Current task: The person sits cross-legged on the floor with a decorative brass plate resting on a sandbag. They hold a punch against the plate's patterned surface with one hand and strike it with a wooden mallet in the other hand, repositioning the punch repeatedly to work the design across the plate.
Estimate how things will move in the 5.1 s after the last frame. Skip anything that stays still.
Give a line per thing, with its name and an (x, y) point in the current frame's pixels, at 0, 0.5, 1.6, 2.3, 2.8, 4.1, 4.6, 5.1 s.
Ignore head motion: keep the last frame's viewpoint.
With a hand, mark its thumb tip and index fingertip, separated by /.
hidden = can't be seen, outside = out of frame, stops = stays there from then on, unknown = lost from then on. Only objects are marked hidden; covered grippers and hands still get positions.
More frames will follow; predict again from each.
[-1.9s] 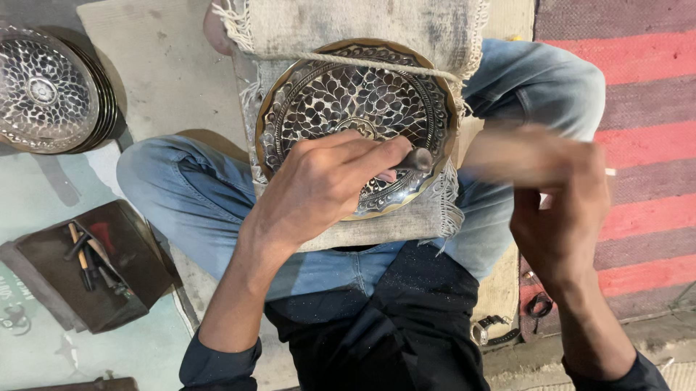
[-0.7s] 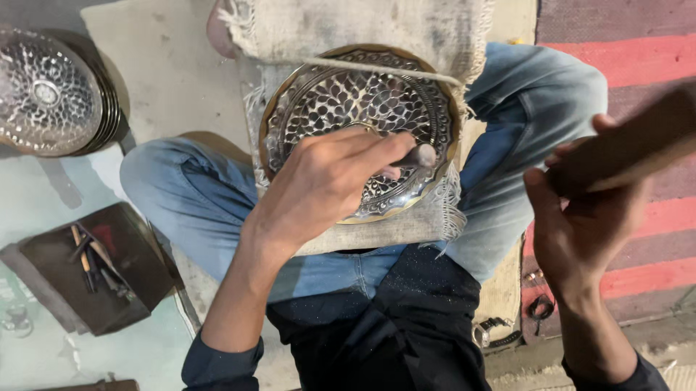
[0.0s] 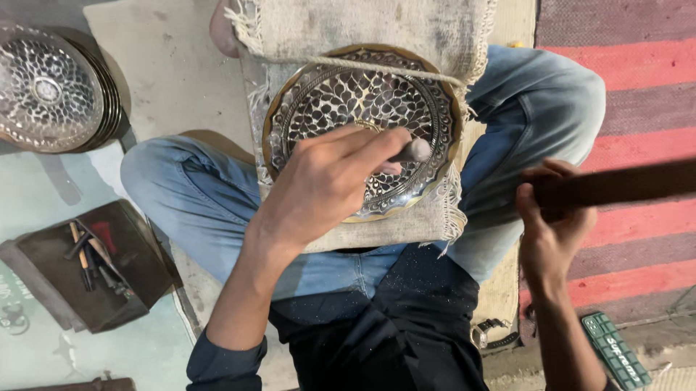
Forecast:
metal punch: (409, 152) (411, 150) (418, 157) (423, 154) (424, 153) (424, 150) (347, 143) (369, 148)
wooden mallet stick with red tape: (618, 187) (545, 125) (628, 127) (526, 151) (619, 123) (632, 158) (641, 118) (531, 90)
left hand: (381, 149)/(408, 133) (376, 147)/(407, 130) (384, 150)/(414, 132) (387, 152)/(415, 132) (381, 149)/(416, 132) (384, 148)/(414, 132) (365, 149)/(356, 128) (355, 163)/(366, 132)
right hand: (521, 185)/(543, 163) (548, 145)/(589, 132) (535, 161)/(573, 135) (544, 153)/(549, 131) (521, 161)/(549, 130) (543, 147)/(573, 137) (554, 155)/(601, 117) (626, 97)/(650, 44)

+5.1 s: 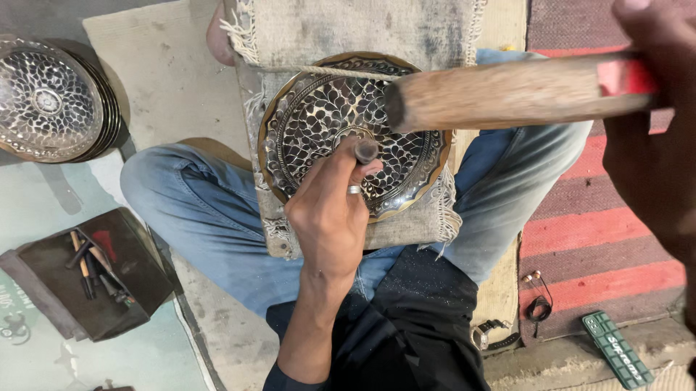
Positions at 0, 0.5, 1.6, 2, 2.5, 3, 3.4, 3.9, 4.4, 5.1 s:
metal punch: (364, 152) (362, 153) (368, 151) (370, 149) (327, 171) (336, 184) (339, 182) (338, 178) hidden hidden
wooden mallet stick with red tape: (522, 92) (542, 65) (589, 67) (645, 83) (621, 65) (487, 113) (454, 110) (432, 109) (427, 124) (433, 125)
left hand: (351, 167)/(361, 136) (349, 170)/(356, 137) (348, 170)/(359, 136) (351, 166)/(366, 134) (355, 174)/(332, 161) (347, 189)/(339, 161) (345, 192)/(344, 170) (344, 196)/(341, 168) (343, 186)/(344, 168) (342, 192)/(347, 165)
right hand: (615, 98)/(635, 46) (558, 88)/(576, 46) (552, 114)/(576, 75) (573, 107)/(590, 111) (594, 120)/(600, 104) (559, 87)/(559, 52) (547, 77)/(544, 34) (516, 64)/(493, 18) (522, 81)/(500, 44) (541, 75)/(516, 54)

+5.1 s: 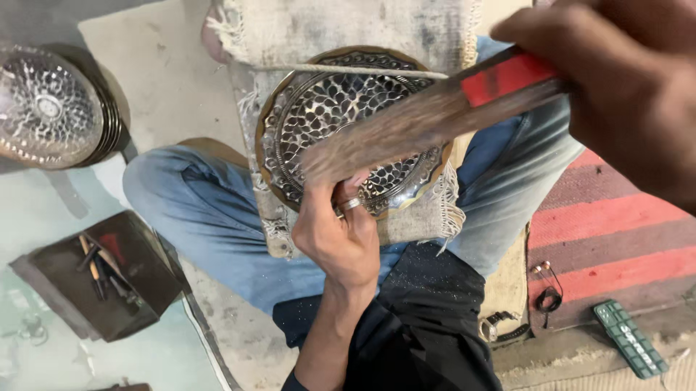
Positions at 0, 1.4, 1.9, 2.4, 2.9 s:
wooden mallet stick with red tape: (435, 117) (478, 87) (439, 104) (438, 116) (404, 102)
left hand: (345, 187)/(348, 161) (357, 177)/(343, 168) (354, 179)/(343, 168) (355, 180)/(342, 167) (354, 187)/(340, 171)
right hand: (548, 60)/(520, 39) (560, 74)/(542, 35) (545, 60)/(513, 25) (547, 61)/(505, 29) (555, 60)/(499, 32)

